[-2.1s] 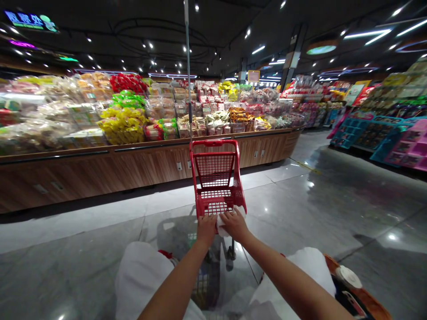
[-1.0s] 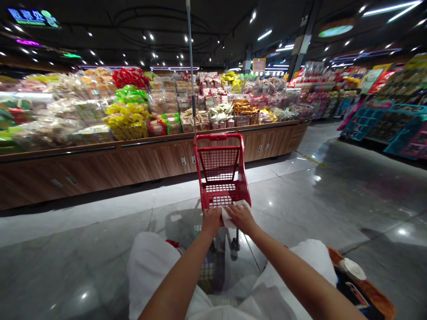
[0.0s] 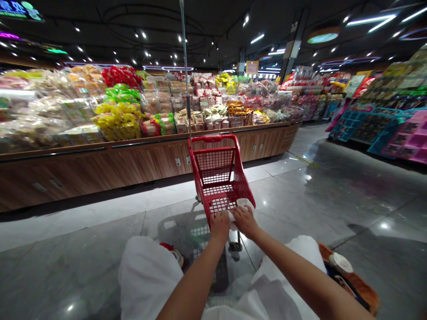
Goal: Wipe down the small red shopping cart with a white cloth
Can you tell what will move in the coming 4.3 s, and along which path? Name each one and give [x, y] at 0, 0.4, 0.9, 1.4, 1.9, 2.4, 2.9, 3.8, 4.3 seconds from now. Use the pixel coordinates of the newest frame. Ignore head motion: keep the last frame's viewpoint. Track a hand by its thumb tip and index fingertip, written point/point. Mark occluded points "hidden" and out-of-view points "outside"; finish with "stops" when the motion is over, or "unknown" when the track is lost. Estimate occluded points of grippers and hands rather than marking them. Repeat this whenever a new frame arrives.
small red shopping cart: [220, 182] [221, 182] [220, 181] [220, 182] [215, 185] [210, 185] [207, 186] [206, 190] [205, 192]
white cloth: [240, 212] [245, 209] [243, 211] [234, 216] [250, 216] [246, 213] [225, 212] [224, 210] [245, 212]
left hand: [226, 218]/[228, 215] [226, 217]/[227, 215] [214, 218]/[217, 208] [217, 216]/[220, 204] [238, 221]/[235, 206] [200, 200]/[202, 186] [197, 194]/[195, 189] [190, 193]/[184, 196] [189, 196]/[180, 194]
right hand: [234, 219]/[230, 211] [243, 216]/[237, 210] [242, 216]/[236, 212] [225, 221]/[223, 214] [244, 223]/[240, 215] [242, 219]/[239, 212] [215, 207]/[213, 198] [220, 206]/[216, 200] [246, 210]/[244, 204]

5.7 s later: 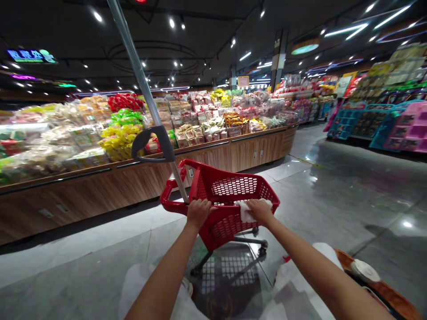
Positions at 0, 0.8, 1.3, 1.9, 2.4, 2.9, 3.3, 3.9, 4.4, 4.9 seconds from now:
small red shopping cart: [220, 204] [223, 202] [226, 202] [227, 202] [226, 202] [226, 201] [228, 201] [230, 201] [229, 200] [233, 199]
white cloth: [251, 211] [262, 211] [233, 213] [231, 211] [265, 213] [232, 213] [246, 215] [251, 213] [238, 212] [231, 210]
left hand: [215, 205]/[208, 207] [217, 204]/[210, 207] [216, 202]/[211, 207] [217, 199]/[214, 206] [215, 201]/[212, 207] [215, 202]/[211, 207] [217, 201]/[214, 207] [219, 201]/[215, 207] [218, 206]/[217, 207] [186, 191]/[191, 183]
right hand: [247, 209]/[245, 204] [258, 210]/[258, 205] [231, 211]/[227, 205] [223, 211]/[220, 200] [264, 212]/[261, 203] [228, 211]/[223, 204] [238, 212]/[233, 203] [245, 211]/[241, 205] [232, 210]/[227, 205] [224, 206]/[217, 198]

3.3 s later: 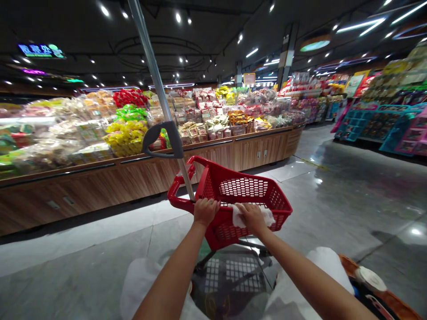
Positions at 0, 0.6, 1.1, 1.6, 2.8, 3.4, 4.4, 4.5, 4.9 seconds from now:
small red shopping cart: [230, 202] [232, 201] [231, 201] [235, 200] [246, 199] [241, 191] [214, 187] [211, 188] [213, 193]
white cloth: [248, 216] [253, 215] [239, 213] [232, 211] [230, 210] [242, 205] [233, 199] [233, 198] [241, 195]
left hand: [218, 201]/[215, 207] [221, 201]/[217, 207] [220, 206]/[218, 207] [187, 190]/[192, 182] [205, 191]/[209, 183] [222, 196]/[220, 185] [198, 185]/[200, 180] [198, 186]/[199, 181] [206, 191]/[209, 185]
right hand: [240, 213]/[235, 204] [247, 212]/[243, 206] [234, 211]/[229, 205] [226, 207]/[219, 198] [221, 213]/[221, 197] [232, 209]/[230, 194] [212, 190]/[211, 190] [212, 192]/[210, 188] [227, 188]/[228, 187]

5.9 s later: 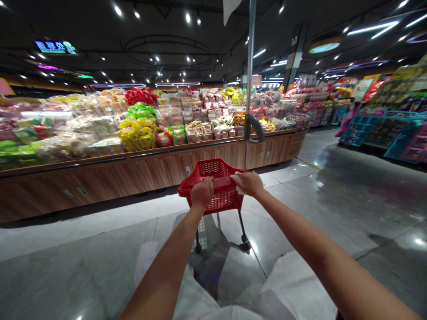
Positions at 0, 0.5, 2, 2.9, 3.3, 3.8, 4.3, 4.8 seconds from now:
small red shopping cart: [214, 186] [212, 185] [205, 188] [201, 188] [201, 188] [197, 188] [202, 189] [210, 194]
white cloth: [240, 182] [240, 183] [218, 183] [219, 179] [206, 188] [219, 186] [238, 186] [252, 185]
left hand: [211, 184]/[212, 178] [209, 184]/[209, 178] [200, 188]/[197, 183] [194, 190]/[198, 182] [181, 189]/[184, 182] [206, 193]/[200, 181] [216, 196]/[216, 186] [208, 204]/[205, 192]
right hand: [233, 180]/[233, 176] [219, 181]/[218, 172] [208, 184]/[203, 179] [214, 179]/[210, 174] [196, 196]/[191, 187] [214, 191]/[208, 184] [232, 191]/[229, 184] [245, 189]/[239, 182]

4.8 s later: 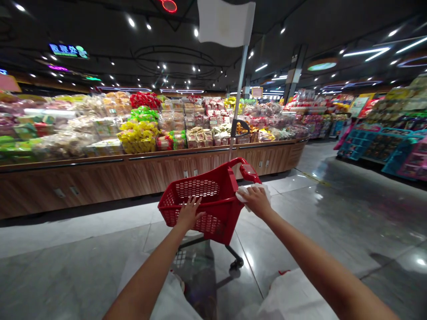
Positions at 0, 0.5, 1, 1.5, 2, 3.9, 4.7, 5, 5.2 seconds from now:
small red shopping cart: [207, 202] [207, 205] [211, 205] [212, 205] [211, 205] [229, 201] [238, 195] stops
white cloth: [251, 195] [249, 197] [254, 197] [229, 206] [254, 197] [242, 214] [240, 230] stops
left hand: [204, 212]/[202, 199] [209, 215]/[203, 209] [212, 216]/[208, 211] [214, 221]/[212, 211] [215, 221]/[212, 210] [202, 237]/[205, 223] [214, 230]/[211, 226] [216, 234]/[220, 218] [218, 236]/[220, 215]
right hand: [244, 198]/[237, 191] [251, 204]/[240, 197] [254, 208]/[241, 198] [228, 211]/[218, 205] [255, 202]/[243, 197] [237, 221]/[228, 214] [221, 231]/[220, 227] [243, 239]/[238, 222] [237, 234]/[234, 220]

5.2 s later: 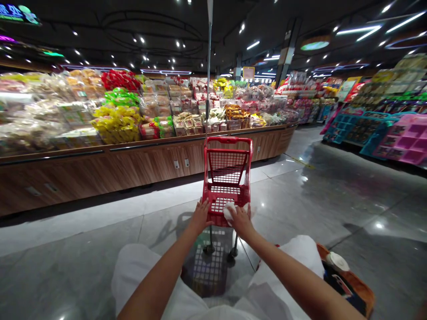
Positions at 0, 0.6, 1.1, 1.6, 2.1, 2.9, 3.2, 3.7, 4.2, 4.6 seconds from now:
small red shopping cart: [227, 182] [219, 183] [214, 185] [212, 185] [215, 184] [215, 185] [218, 182] [221, 179] stops
white cloth: [232, 212] [223, 217] [210, 220] [215, 219] [215, 220] [229, 218] [220, 215] [233, 209] [235, 208] [222, 209]
left hand: [211, 223]/[212, 202] [198, 224]/[206, 205] [197, 233]/[200, 206] [200, 226]/[206, 207] [196, 225]/[201, 202] [202, 226]/[204, 202] [209, 224]/[207, 199] [210, 216]/[211, 194] unknown
right hand: [230, 219]/[227, 206] [220, 219]/[220, 210] [220, 212]/[218, 202] [224, 186]/[219, 183] [217, 221]/[217, 216] [231, 218]/[226, 212] [216, 218]/[214, 210] [232, 211]/[230, 204] [234, 209]/[231, 203] [221, 209]/[220, 204]

